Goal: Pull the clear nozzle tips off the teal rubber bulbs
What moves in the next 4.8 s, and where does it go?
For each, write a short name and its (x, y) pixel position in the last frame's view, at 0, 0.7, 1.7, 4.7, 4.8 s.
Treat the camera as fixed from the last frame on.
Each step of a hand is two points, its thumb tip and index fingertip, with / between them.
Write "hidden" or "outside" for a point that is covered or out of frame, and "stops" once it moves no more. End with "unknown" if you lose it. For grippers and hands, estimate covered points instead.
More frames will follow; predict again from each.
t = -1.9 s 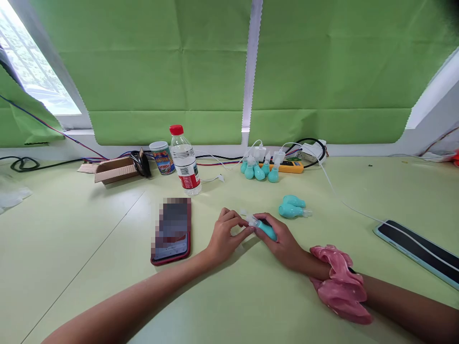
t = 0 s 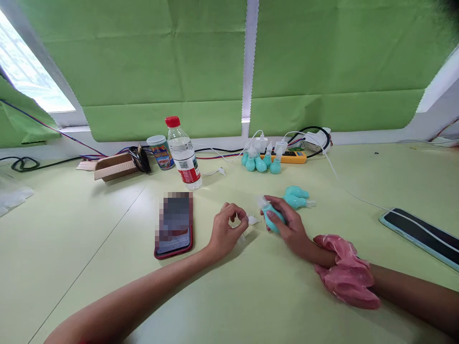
teal rubber bulb: (273, 219) (271, 218) (271, 234) (274, 203) (274, 203)
clear nozzle tip: (262, 203) (255, 208) (255, 231) hidden hidden
left hand: (243, 218)/(246, 222) (248, 226)/(249, 224) (265, 232)/(250, 233) unknown
right hand: (268, 211)/(263, 199) (261, 219)/(256, 206) (259, 235)/(256, 230) (299, 208)/(292, 201) (298, 207)/(294, 200)

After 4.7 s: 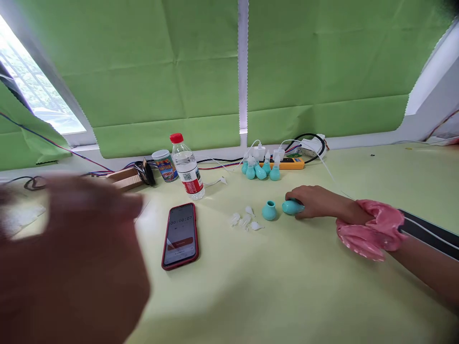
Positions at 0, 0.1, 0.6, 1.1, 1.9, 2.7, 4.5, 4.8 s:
teal rubber bulb: (292, 207) (291, 208) (275, 230) (273, 239) (275, 250) (282, 193) stops
clear nozzle tip: hidden hidden (254, 233) (255, 230) (257, 249) hidden hidden hidden
right hand: (300, 213)/(293, 207) (298, 212)/(294, 206) (277, 239)/(268, 222) (261, 245)/(260, 238) (265, 260)/(268, 258) (278, 192)/(277, 186) (270, 163)/(278, 156) (275, 163)/(281, 160)

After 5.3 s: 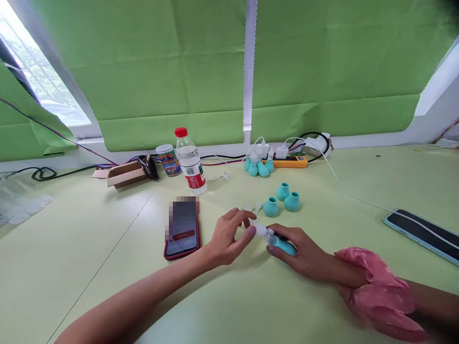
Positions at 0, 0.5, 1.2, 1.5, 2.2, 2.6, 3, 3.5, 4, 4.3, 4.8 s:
teal rubber bulb: (285, 247) (283, 248) (279, 249) (280, 249) (278, 249) (279, 246) (278, 247) (278, 248) (281, 246) (279, 246) (281, 264)
clear nozzle tip: (270, 236) (266, 234) (266, 231) (267, 231) (265, 230) (265, 227) (264, 229) (264, 228) (269, 224) (267, 227) (265, 240)
translucent nozzle cap: (259, 229) (249, 222) hidden hidden hidden hidden hidden hidden hidden hidden hidden
left hand: (256, 226)/(258, 221) (249, 229)/(250, 232) (263, 234)/(265, 227) (259, 238)/(257, 240) (260, 235)/(259, 237) (260, 232)/(260, 229) (260, 237)/(260, 234) (261, 236)/(260, 234) (251, 218)/(252, 219) (241, 222)/(246, 221) (278, 259)/(257, 266)
right hand: (270, 250)/(266, 243) (266, 243)/(266, 246) (264, 240)/(261, 239) (265, 235)/(259, 236) (266, 241)/(263, 243) (267, 233)/(261, 233) (267, 237)/(262, 238) (267, 238)/(261, 238) (273, 232)/(267, 227) (266, 239)/(268, 241) (269, 268)/(275, 270)

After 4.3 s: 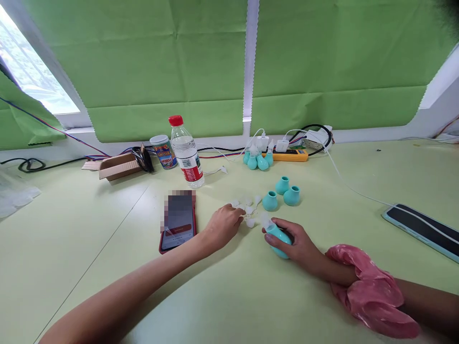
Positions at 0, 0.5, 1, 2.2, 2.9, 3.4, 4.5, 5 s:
teal rubber bulb: (279, 242) (282, 261) (279, 280) (285, 205) (291, 221) (292, 210) (291, 219) (291, 219)
clear nozzle tip: (266, 223) (265, 236) (263, 255) hidden (267, 213) hidden hidden hidden
left hand: (238, 217)/(244, 215) (278, 255)/(255, 262) (270, 235)/(251, 258) (262, 244)/(268, 218) (280, 219)/(266, 190) (267, 211)/(258, 204) (262, 214)/(258, 208) (275, 211)/(269, 197)
right hand: (265, 235)/(267, 236) (268, 264)/(274, 266) (271, 277)/(269, 279) (284, 199)/(287, 193) (298, 230)/(287, 209) (291, 214)/(289, 210) unknown

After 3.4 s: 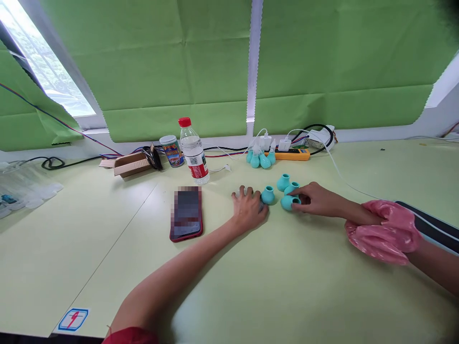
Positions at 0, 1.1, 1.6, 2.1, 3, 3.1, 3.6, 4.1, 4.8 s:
teal rubber bulb: (268, 195) (268, 195) (270, 196) (280, 191) stops
teal rubber bulb: (265, 162) (265, 162) hidden hidden (285, 273) (289, 277) (283, 264) (277, 238) (284, 231)
clear nozzle tip: hidden hidden hidden hidden hidden (286, 255) (286, 249) (271, 218) (274, 214)
translucent nozzle cap: hidden hidden hidden hidden (285, 234) (284, 243) (275, 220) (254, 207) hidden
left hand: (267, 205)/(259, 199) (263, 207)/(259, 203) (274, 204)/(269, 192) (283, 197)/(276, 189) (300, 231)/(275, 236) (299, 229)/(268, 237) (283, 209)/(267, 229) (257, 200)/(252, 198) (272, 213)/(272, 209)

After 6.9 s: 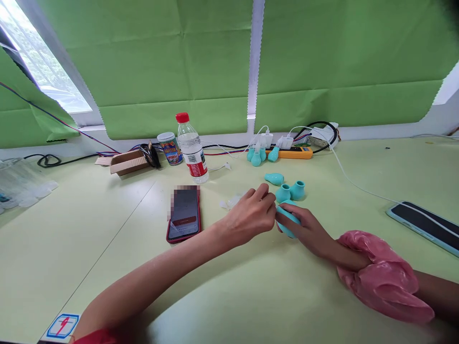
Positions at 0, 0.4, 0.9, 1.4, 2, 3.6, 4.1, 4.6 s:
teal rubber bulb: (288, 222) (292, 215) (289, 225) (290, 248) (287, 190) (289, 181) stops
clear nozzle tip: hidden (279, 196) (271, 210) (260, 206) (251, 202) hidden hidden hidden
left hand: (266, 207)/(266, 211) (270, 193)/(270, 195) (256, 198)/(263, 198) (288, 221)/(264, 241) (255, 202)/(246, 195) (253, 199)/(250, 184) (255, 187)/(254, 180) (260, 204)/(261, 195)
right hand: (273, 214)/(284, 225) (282, 200)/(279, 211) (271, 221)/(281, 229) (271, 252)/(286, 261) (275, 191)/(271, 189) unknown

